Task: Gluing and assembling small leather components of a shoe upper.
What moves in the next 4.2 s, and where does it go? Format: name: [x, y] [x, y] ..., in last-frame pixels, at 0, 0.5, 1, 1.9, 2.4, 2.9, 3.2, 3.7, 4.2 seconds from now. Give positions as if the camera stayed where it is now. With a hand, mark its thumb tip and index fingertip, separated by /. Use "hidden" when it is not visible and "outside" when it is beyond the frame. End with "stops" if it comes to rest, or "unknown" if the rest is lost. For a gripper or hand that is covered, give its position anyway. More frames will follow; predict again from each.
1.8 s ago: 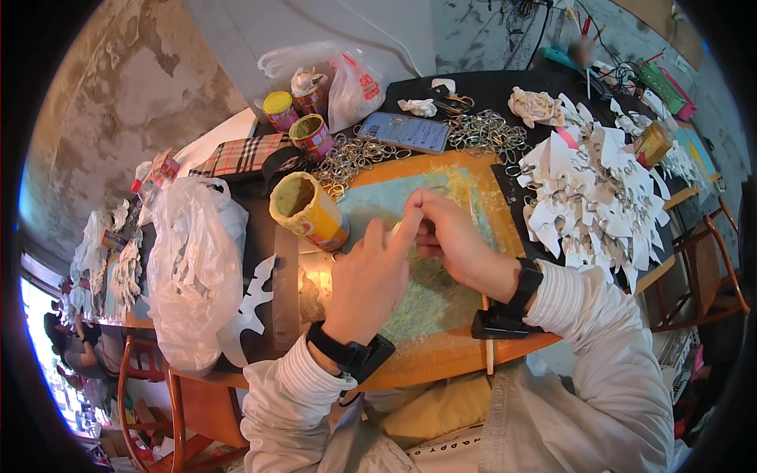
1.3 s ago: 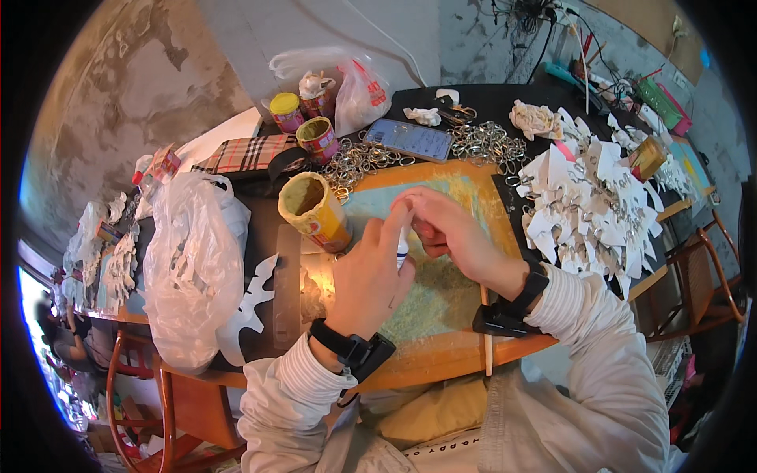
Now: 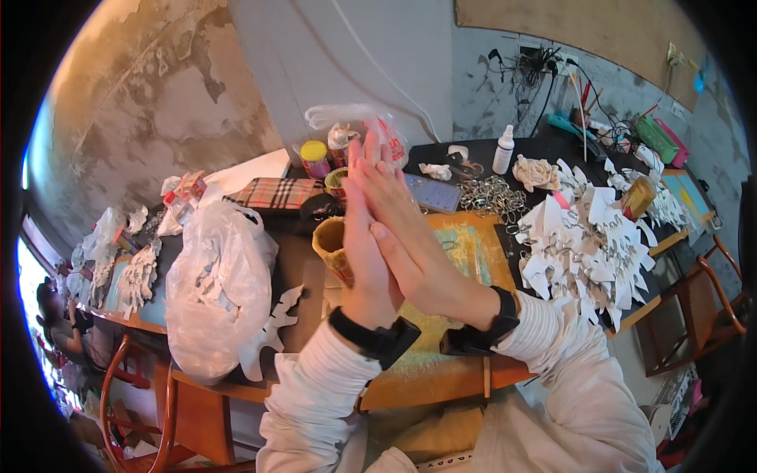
left hand: [334, 178]/[355, 136] [427, 183]/[467, 193] [451, 231]/[443, 175] [381, 202]/[434, 196] [342, 164]/[388, 116] [442, 213]/[444, 187] [420, 201]/[428, 189] [429, 201]/[435, 181] [416, 197]/[418, 190]
right hand: [376, 235]/[361, 182] [417, 229]/[419, 194] [440, 161]/[468, 191] [421, 321]/[383, 236] [400, 237]/[383, 163] [461, 201]/[450, 106] [441, 200]/[441, 112] [447, 190]/[434, 121] [440, 195]/[435, 119]

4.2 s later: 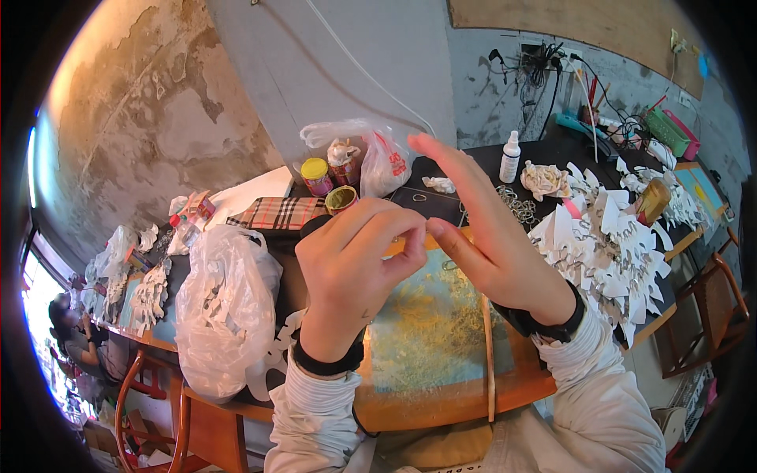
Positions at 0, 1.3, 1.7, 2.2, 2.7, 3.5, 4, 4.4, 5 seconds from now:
left hand: [411, 227]/[411, 222] [392, 211]/[392, 201] [418, 233]/[420, 217] [412, 229]/[414, 222] [413, 235]/[419, 219] [415, 256]/[421, 245] [417, 228]/[420, 212] [417, 229]/[422, 209] [409, 225]/[423, 206]
right hand: [436, 225]/[425, 143] [424, 222]/[402, 181] [428, 228]/[405, 174] [426, 239]/[404, 185] [430, 266]/[408, 188] [440, 278]/[412, 201] [441, 228]/[439, 206] [447, 231]/[451, 200] [467, 189]/[468, 172]

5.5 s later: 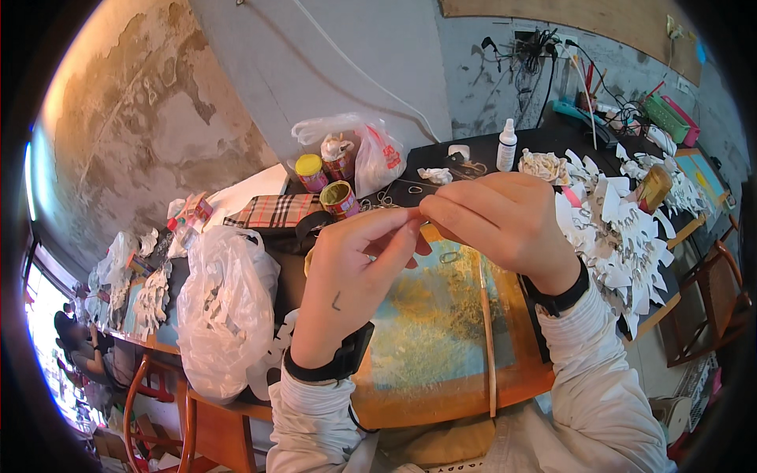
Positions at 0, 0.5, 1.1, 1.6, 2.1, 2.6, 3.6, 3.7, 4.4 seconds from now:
left hand: [409, 226]/[421, 213] [407, 229]/[416, 204] [400, 230]/[412, 207] [396, 226]/[411, 193] [389, 217]/[404, 190] [395, 216]/[414, 189] [397, 210]/[414, 184] [399, 211]/[415, 183] [406, 217]/[416, 184]
right hand: [449, 223]/[440, 205] [450, 197]/[449, 186] [439, 207]/[441, 195] [462, 179]/[462, 170] [434, 200]/[431, 181] [435, 194]/[441, 181] [439, 188]/[440, 176] [439, 189]/[441, 177] [436, 203]/[436, 189]

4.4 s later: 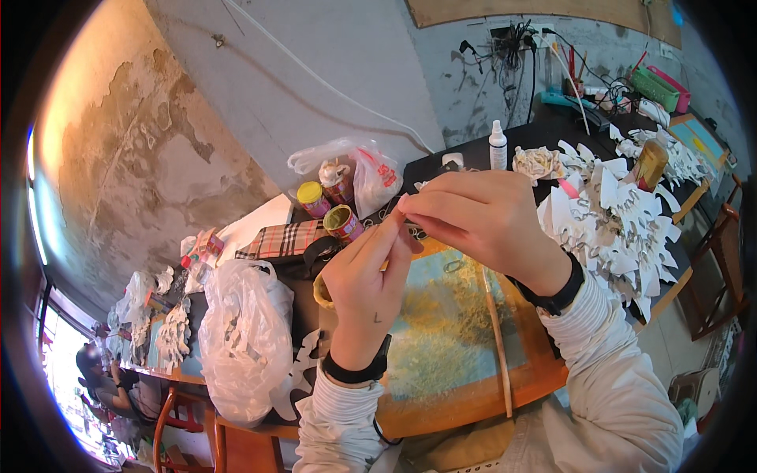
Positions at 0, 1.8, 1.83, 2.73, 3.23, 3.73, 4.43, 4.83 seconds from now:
left hand: [399, 235]/[403, 203] [408, 238]/[392, 230] [409, 239]/[393, 230] [401, 240]/[391, 235] [402, 237]/[385, 233] [382, 234]/[368, 234] [348, 253]/[350, 252] [356, 260]/[356, 265]
right hand: [422, 220]/[419, 206] [416, 214]/[397, 201] [414, 213]/[397, 201] [419, 206]/[418, 226] [433, 202]/[415, 212] [426, 222]/[405, 221] [436, 207]/[405, 202] [425, 215]/[397, 203]

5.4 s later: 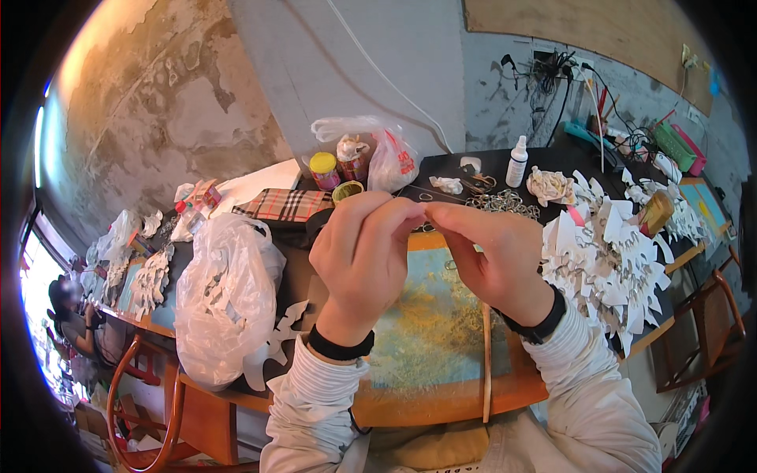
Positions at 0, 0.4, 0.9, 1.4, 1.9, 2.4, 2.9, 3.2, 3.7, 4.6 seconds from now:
left hand: [410, 206]/[410, 201] [378, 212]/[377, 215] [400, 214]/[403, 218] [411, 216]/[401, 214] [391, 287]/[383, 289] [394, 343]/[381, 348] [382, 343]/[374, 353] [379, 337]/[375, 335] [394, 355]/[397, 355] [420, 344]/[416, 341]
right hand: [439, 225]/[432, 205] [432, 237]/[428, 212] [440, 234]/[450, 208] [455, 234]/[413, 230] [416, 308]/[381, 284] [412, 342]/[375, 338] [416, 346]/[401, 345] [417, 343]/[413, 338] [435, 363]/[428, 358] [445, 349]/[415, 337]

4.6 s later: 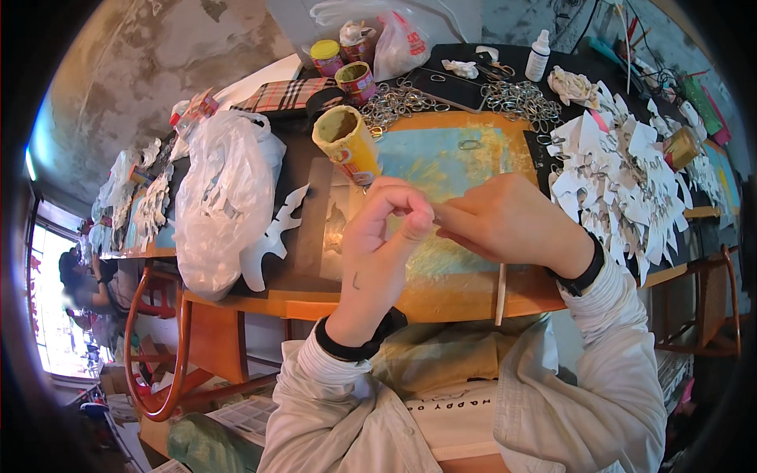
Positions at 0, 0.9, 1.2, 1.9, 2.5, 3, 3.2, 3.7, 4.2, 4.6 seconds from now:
left hand: [432, 216]/[426, 214] [409, 192]/[420, 192] [430, 194]/[427, 164] [394, 149]/[411, 182] [449, 182]/[450, 210] [448, 183]/[440, 207] [448, 184]/[441, 204] [453, 188]/[446, 210] [446, 182]/[439, 213] [449, 187]/[443, 216]
right hand: [458, 232]/[425, 215] [531, 123]/[439, 130] [486, 215]/[423, 162] [447, 219]/[438, 185] [453, 207]/[455, 187] [459, 191]/[462, 176] [460, 191]/[465, 176] stops

